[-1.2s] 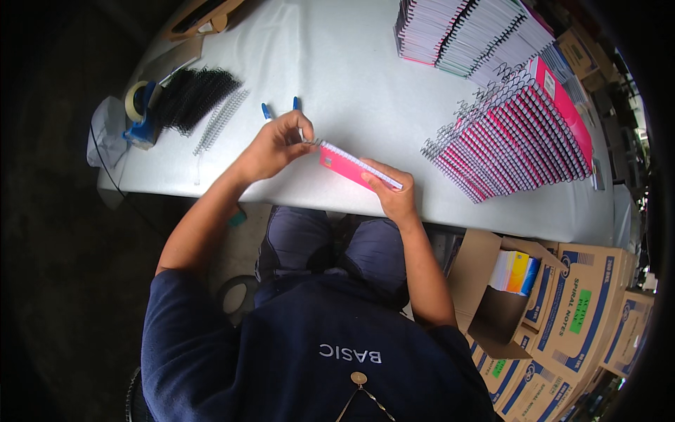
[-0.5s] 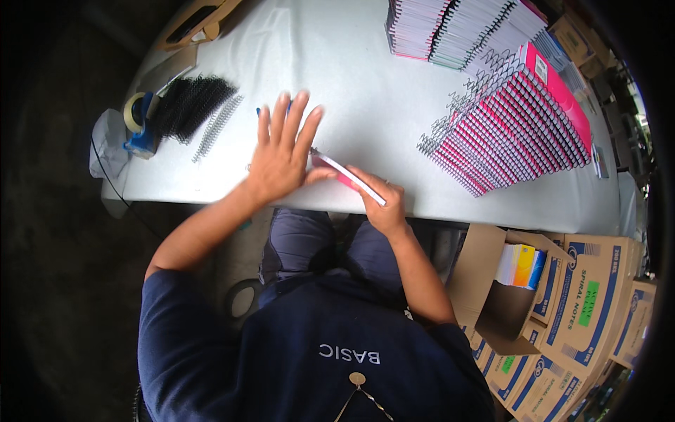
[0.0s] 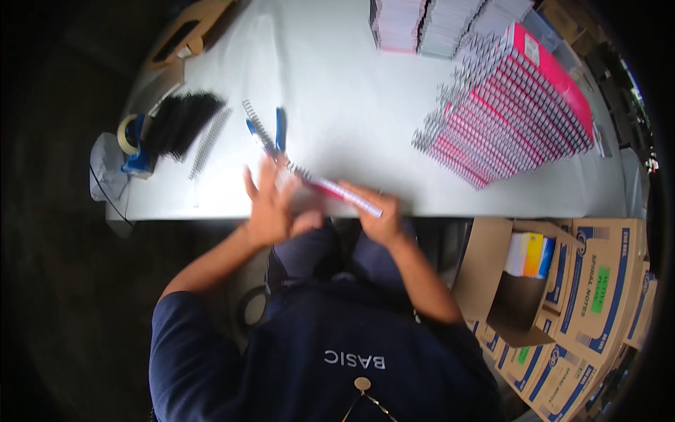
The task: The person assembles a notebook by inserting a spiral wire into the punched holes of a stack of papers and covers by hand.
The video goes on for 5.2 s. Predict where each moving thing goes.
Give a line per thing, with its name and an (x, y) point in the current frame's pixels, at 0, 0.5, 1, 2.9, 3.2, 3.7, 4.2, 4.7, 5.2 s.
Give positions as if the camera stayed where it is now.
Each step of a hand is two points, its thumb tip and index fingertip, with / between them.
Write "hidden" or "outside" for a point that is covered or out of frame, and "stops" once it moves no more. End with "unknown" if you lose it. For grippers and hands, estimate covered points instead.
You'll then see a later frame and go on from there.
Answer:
pink-covered notebook: (343, 195) (349, 177) (347, 179) (324, 188) (332, 188) (323, 183) (334, 174) (342, 184) (349, 185)
spiral binding wire: (274, 151) (300, 163) (300, 162) (306, 173) (290, 163) (317, 173) (325, 170) (323, 172) (285, 160)
left hand: (319, 219)/(295, 170) (293, 160)/(290, 163) (301, 180)/(312, 151) (347, 264)/(348, 210) (365, 202)/(344, 182) (342, 253)/(341, 201) (351, 190)/(358, 178) (357, 193)/(367, 182) (352, 193)/(362, 180)
right hand: (352, 199)/(343, 182) (359, 182)/(352, 169) (358, 186)/(350, 169) (333, 200)/(331, 173) (333, 203)/(322, 189) (336, 195)/(329, 174) (336, 187)/(333, 179) (337, 188)/(334, 183) (338, 190)/(335, 186)

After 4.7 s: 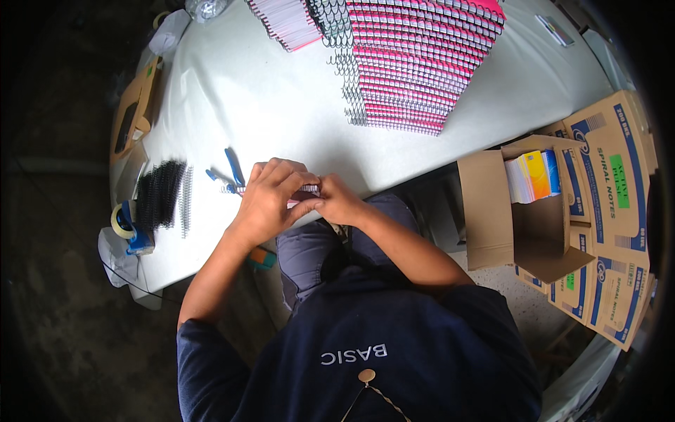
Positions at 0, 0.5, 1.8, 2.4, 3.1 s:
pink-covered notebook: (293, 193) (301, 191) outside outside outside
spiral binding wire: (274, 190) (237, 195) outside outside outside
stack of pink spiral notebooks: (413, 61) (413, 61) (413, 61) (413, 61) (373, 54)
left hand: (310, 196)/(313, 181) (306, 197)/(309, 181) outside outside (331, 63)/(360, 80)
right hand: (297, 197)/(295, 193) (299, 198)/(297, 195) (487, 2)/outside (520, 54)/(500, 47) (450, 68)/(412, 71)

